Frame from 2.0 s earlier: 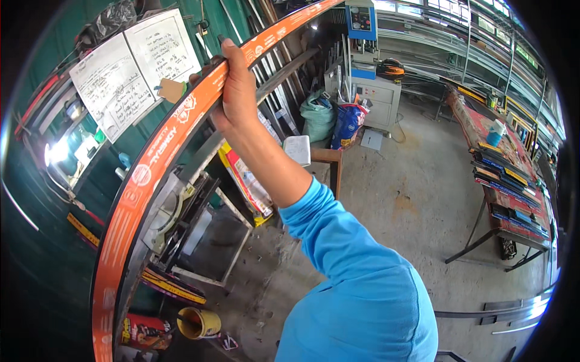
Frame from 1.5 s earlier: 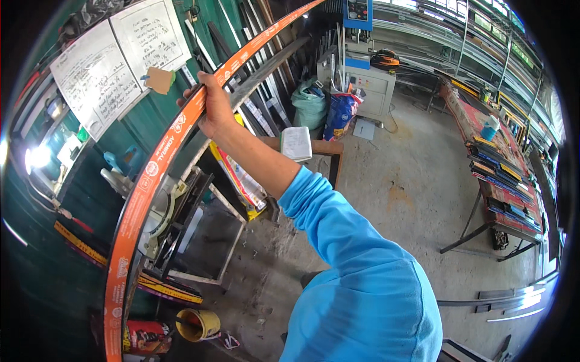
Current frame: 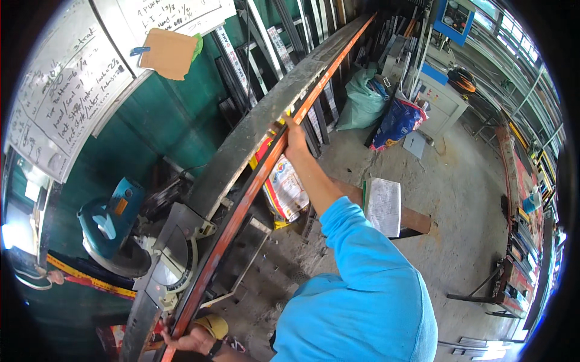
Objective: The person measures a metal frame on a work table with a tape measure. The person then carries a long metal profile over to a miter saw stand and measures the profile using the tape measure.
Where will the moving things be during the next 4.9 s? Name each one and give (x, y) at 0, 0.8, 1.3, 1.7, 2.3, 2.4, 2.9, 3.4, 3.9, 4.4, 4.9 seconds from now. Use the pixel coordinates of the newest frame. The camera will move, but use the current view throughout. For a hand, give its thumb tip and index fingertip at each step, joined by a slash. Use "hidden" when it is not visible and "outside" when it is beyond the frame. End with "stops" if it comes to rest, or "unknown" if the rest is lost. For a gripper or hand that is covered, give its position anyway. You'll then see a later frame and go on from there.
long metal profile with orange film: (241, 210) (171, 242) (187, 241) (169, 266) (171, 262) (169, 266) (179, 245) (183, 244) (168, 268) (162, 273) (160, 270)
left hand: (161, 332)/(159, 321) (151, 267)/(159, 261) (184, 303)/(183, 302) (158, 301)/(145, 301) (149, 299)/(146, 301) (149, 304)/(145, 305) (144, 310)/(141, 315) (139, 317)/(137, 321) (146, 310)/(145, 314) (152, 289)/(147, 293) (156, 279)/(153, 279)
right hand: (284, 113)/(281, 117) (226, 142)/(224, 147) (228, 158)/(233, 164) (209, 182)/(207, 174) (209, 201)/(209, 193) (205, 209)/(206, 200) (194, 222)/(193, 208) (183, 237)/(184, 223) (204, 216)/(202, 204) (184, 232)/(182, 209) (191, 243)/(185, 231)

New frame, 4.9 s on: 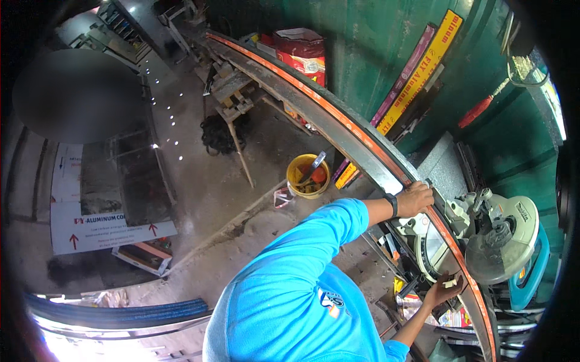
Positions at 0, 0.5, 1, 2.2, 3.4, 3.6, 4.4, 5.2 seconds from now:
long metal profile with orange film: (440, 226) (434, 224) (462, 245) (433, 216) stops
left hand: (428, 210)/(429, 204) (423, 209)/(427, 201) (424, 200)/(432, 195) outside outside outside outside outside
right hand: (450, 273)/(462, 275) (407, 307)/(421, 313) (302, 333)/(309, 336) outside outside outside outside outside

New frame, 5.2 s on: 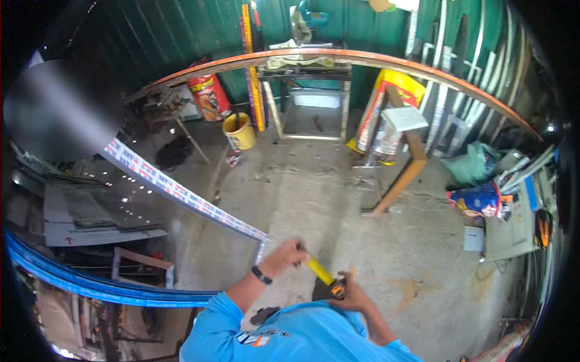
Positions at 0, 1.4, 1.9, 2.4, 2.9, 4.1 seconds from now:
tape measure with yellow blade: (336, 289) (354, 96) (329, 74) (297, 62) (288, 62) (286, 54)
left hand: (308, 257)/(305, 252) (322, 82)/(320, 81) (291, 60)/(292, 62) (253, 60)/(254, 65) (252, 63)/(253, 67) (207, 71)/(206, 74)
right hand: (330, 301)/(342, 271) (346, 95)/(357, 95) (332, 92)/(335, 84) (301, 69)/(300, 63) (290, 67)/(288, 61) (286, 56)/(283, 50)

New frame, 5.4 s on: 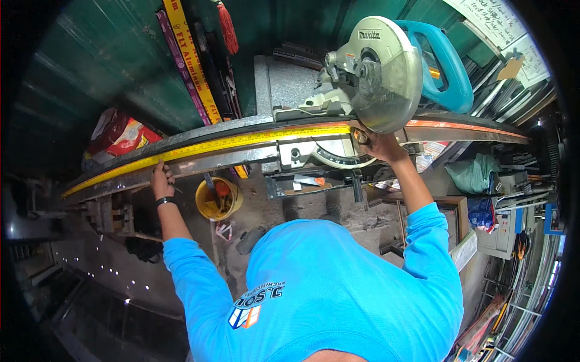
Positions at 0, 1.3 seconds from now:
tape measure with yellow blade: (361, 137) (380, 131)
left hand: (160, 159)/(162, 165) (264, 129)/(260, 126)
right hand: (362, 143)/(354, 123) (380, 140)/(379, 122)

